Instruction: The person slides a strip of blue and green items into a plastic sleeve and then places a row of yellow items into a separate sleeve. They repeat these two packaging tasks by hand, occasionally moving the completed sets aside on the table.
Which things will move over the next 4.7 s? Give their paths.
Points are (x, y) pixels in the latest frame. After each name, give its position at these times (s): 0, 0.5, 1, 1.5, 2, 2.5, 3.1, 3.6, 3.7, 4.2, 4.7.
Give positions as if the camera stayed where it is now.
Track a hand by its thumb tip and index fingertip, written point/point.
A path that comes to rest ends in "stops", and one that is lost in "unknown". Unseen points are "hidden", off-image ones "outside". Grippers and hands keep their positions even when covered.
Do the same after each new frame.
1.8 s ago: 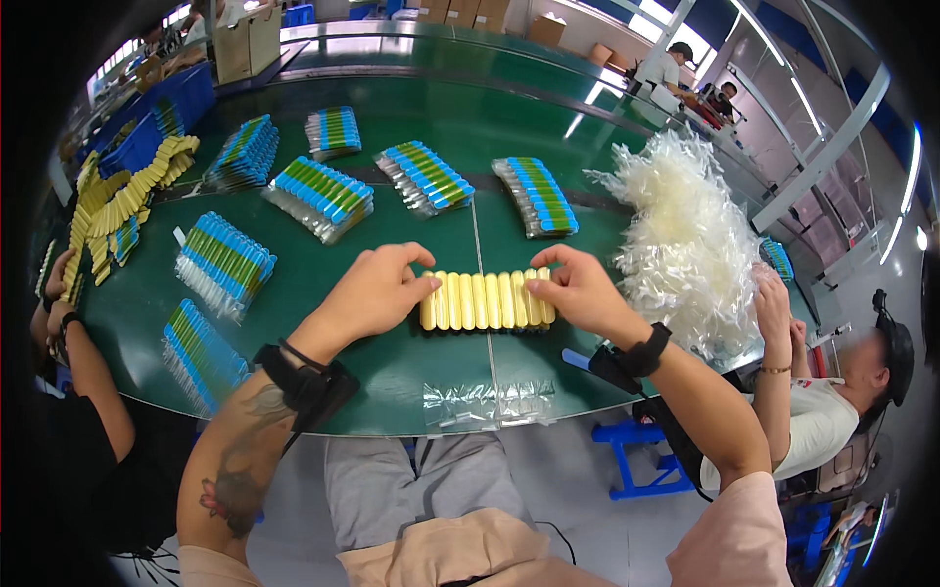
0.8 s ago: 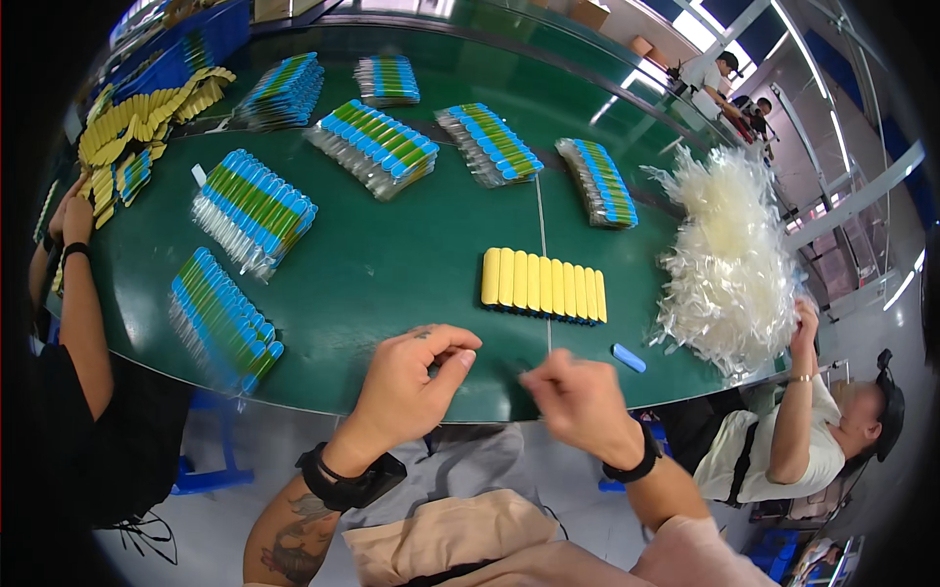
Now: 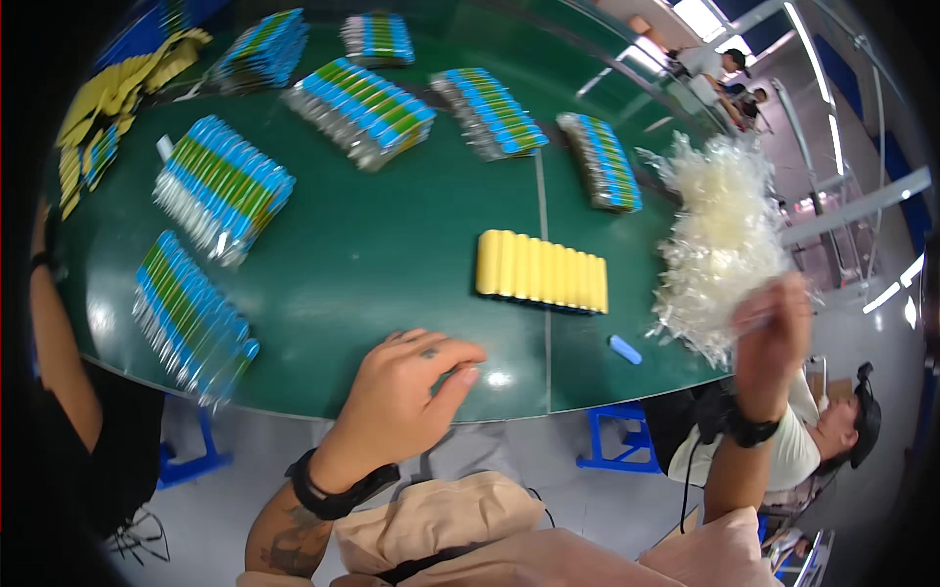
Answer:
clear plastic film: (752, 313) (540, 432) (503, 512) (508, 520) (482, 442) (471, 443) (469, 442) (470, 441) (467, 437) (497, 440) (485, 435)
left hand: (464, 375)/(470, 363) (503, 479)/(499, 422) (479, 522)/(506, 517) (492, 533)/(494, 527) (434, 458)/(426, 432) (416, 431)/(399, 423) (403, 422)/(369, 375) (401, 416)/(342, 364) (394, 420)/(343, 370) (483, 457)/(488, 438) (454, 430)/(471, 419)
right hand: (776, 285)/(765, 293) (593, 364)/(565, 393) (516, 543)/(517, 532) (521, 543)/(515, 512) (525, 432)/(540, 424) (522, 422)/(536, 407) (527, 413)/(539, 393) (528, 410)/(543, 382) (530, 413)/(546, 382) (516, 432)/(527, 414) (514, 421)/(513, 416)

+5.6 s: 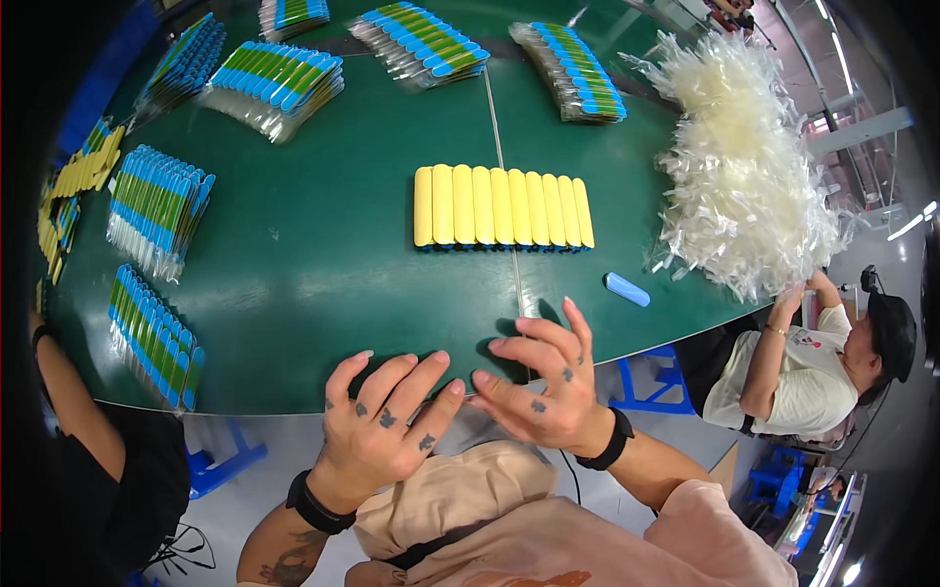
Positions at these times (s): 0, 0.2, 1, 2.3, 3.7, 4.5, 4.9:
strip of yellow-backed blue and green pieces: (156, 338) (156, 338) (156, 338) (141, 341) (284, 383) (527, 355) (520, 362)
clear plastic film: hidden hidden hidden hidden (246, 315) (518, 303) (479, 369)
left hand: (439, 404)/(446, 390) (401, 455)/(392, 447) (295, 450)/(288, 447) (275, 411)/(232, 388) (236, 418)/(209, 423) (446, 388)/(470, 362) (384, 390)/(414, 371)
right hand: (481, 395)/(486, 383) (538, 404)/(555, 391) (479, 473)/(489, 467) (188, 361)/(192, 355) (391, 362)/(334, 310) (604, 351)/(601, 349) (621, 297)/(633, 280)

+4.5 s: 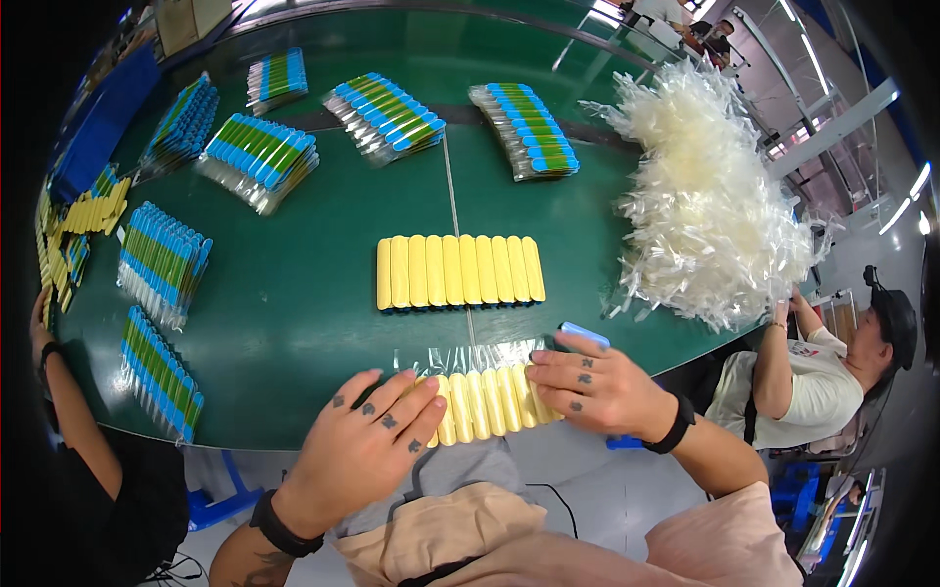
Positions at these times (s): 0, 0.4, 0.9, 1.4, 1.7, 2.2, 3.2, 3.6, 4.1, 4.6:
strip of yellow-backed blue and green pieces: (485, 402) (479, 408) (479, 408) (479, 408) (479, 408) (479, 408) (439, 352) (445, 355) (453, 356) (460, 359)
clear plastic film: (470, 357) (461, 403) stops
small light blue scraper: (585, 335) (579, 336) (460, 357) (503, 356) (526, 355) (561, 354) hidden hidden hidden hidden
left hand: (412, 432)/(432, 409) (358, 432)/(381, 416) (355, 388)/(358, 365) (352, 391)/(357, 369) (349, 388)/(352, 368) (366, 413)/(358, 377) (418, 359)/(406, 367) unknown
right hand: (563, 395)/(557, 394) (579, 343)/(588, 326) (493, 371)/(491, 360) (435, 405)/(414, 389) (430, 381)/(423, 363) (570, 357)/(579, 354) (427, 371)/(439, 352) (442, 379)/(461, 353) (465, 379)/(499, 347) (488, 379)/(528, 349)

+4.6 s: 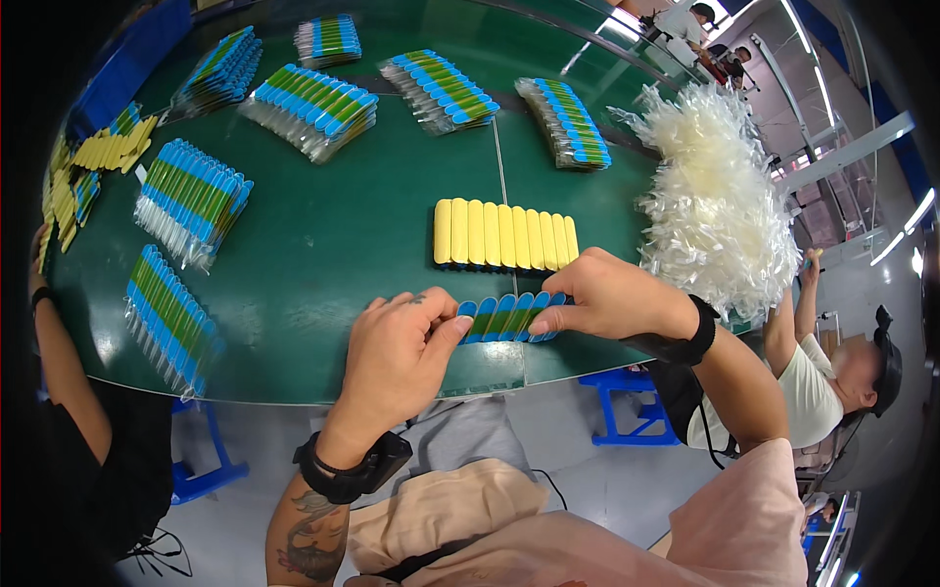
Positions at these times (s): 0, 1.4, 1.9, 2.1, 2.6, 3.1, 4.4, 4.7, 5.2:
strip of yellow-backed blue and green pieces: (505, 318) (516, 325) (512, 316) (514, 334) (519, 537) (514, 324) (508, 241) stops
clear plastic film: (492, 368) (492, 368) (492, 368) (492, 368) (492, 368) hidden (583, 335) (803, 306) (748, 241)
left hand: (464, 320)/(447, 328) (448, 346)/(469, 307) (452, 339)/(467, 315) (450, 355)/(470, 338) (465, 532)/(483, 529) (447, 333)/(443, 286) (401, 324)/(406, 303) (407, 332)/(408, 310) (406, 332)/(407, 307)
right hand: (532, 339)/(564, 317) (572, 372)/(567, 317) (566, 338)/(559, 316) (572, 359)/(565, 338) (586, 511)/(574, 500) (595, 309)/(585, 286) (603, 283)/(595, 299) (847, 279)/(835, 283) (745, 202)/(754, 211)

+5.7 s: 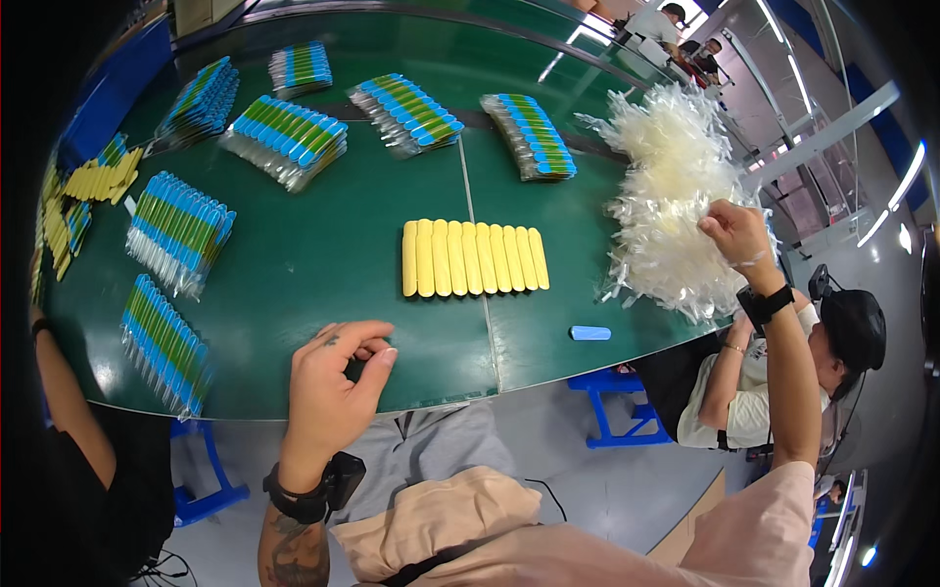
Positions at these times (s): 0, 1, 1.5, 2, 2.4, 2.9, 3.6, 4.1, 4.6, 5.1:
stack of yellow strips: (474, 263) (474, 263) (474, 262) (473, 246) (453, 241) stops
strip of yellow-backed blue and green pieces: (474, 257) (474, 257) (474, 258) (472, 240) (452, 235) stops
strip of yellow-backed blue and green pieces: (164, 345) (164, 345) (164, 345) (164, 345) (164, 345) (164, 345) (164, 350) (77, 364) (265, 367) (447, 459)
left hand: (383, 353)/(384, 330) (393, 365)/(388, 342) (441, 326)/(440, 225) (424, 280)/(429, 207) (419, 292)/(410, 199) (216, 396)/(186, 355) (261, 422)/(221, 387) (266, 421)/(214, 374) (241, 423)/(230, 377) (363, 485)/(370, 464)
right hand: (704, 212)/(711, 213) (717, 220)/(711, 207) (511, 313)/(490, 214) (515, 286)/(501, 212) (500, 281)/(483, 201) (361, 393)/(328, 340) (183, 342)/(178, 339) (73, 307)/(78, 303) (330, 360)/(298, 295) (535, 447)/(512, 433)

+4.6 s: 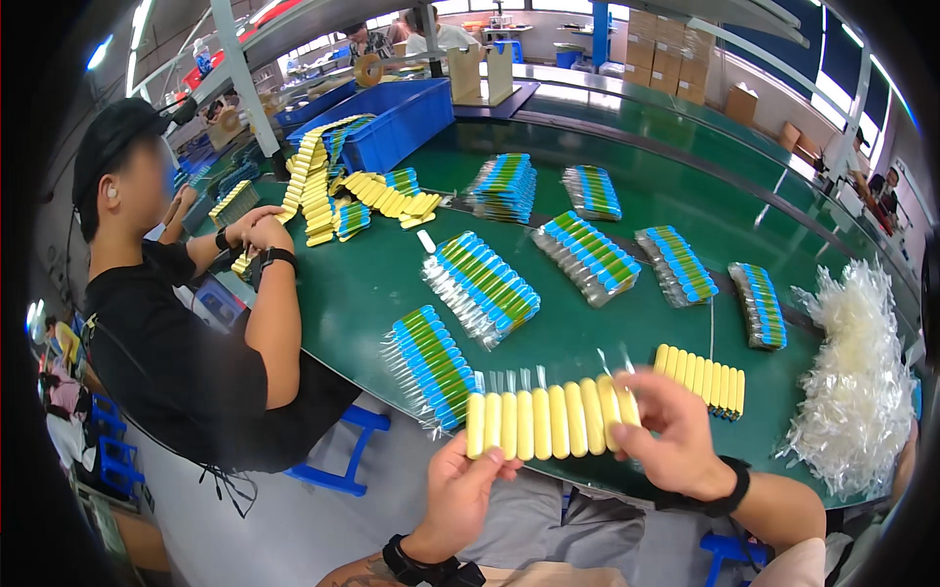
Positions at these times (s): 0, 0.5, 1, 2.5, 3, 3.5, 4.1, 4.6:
small light blue scraper: (757, 477) (757, 477) (757, 477) hidden (737, 473) hidden hidden hidden
strip of yellow-backed blue and green pieces: (551, 420) (637, 530) (667, 527) (670, 490) (676, 484) (654, 457) (668, 440) (671, 442)
left hand: (492, 449)/(495, 413) (555, 531)/(572, 518) (597, 512)/(616, 505) (599, 440)/(613, 419) (617, 502)/(636, 461) (654, 449)/(646, 445) stops
right hand: (612, 432)/(611, 383) (698, 539)/(690, 524) (735, 527)/(726, 521) (655, 462)/(651, 453) (740, 483)/(743, 470) (654, 466)/(661, 449) (659, 456)/(662, 446) (661, 457)/(667, 446)

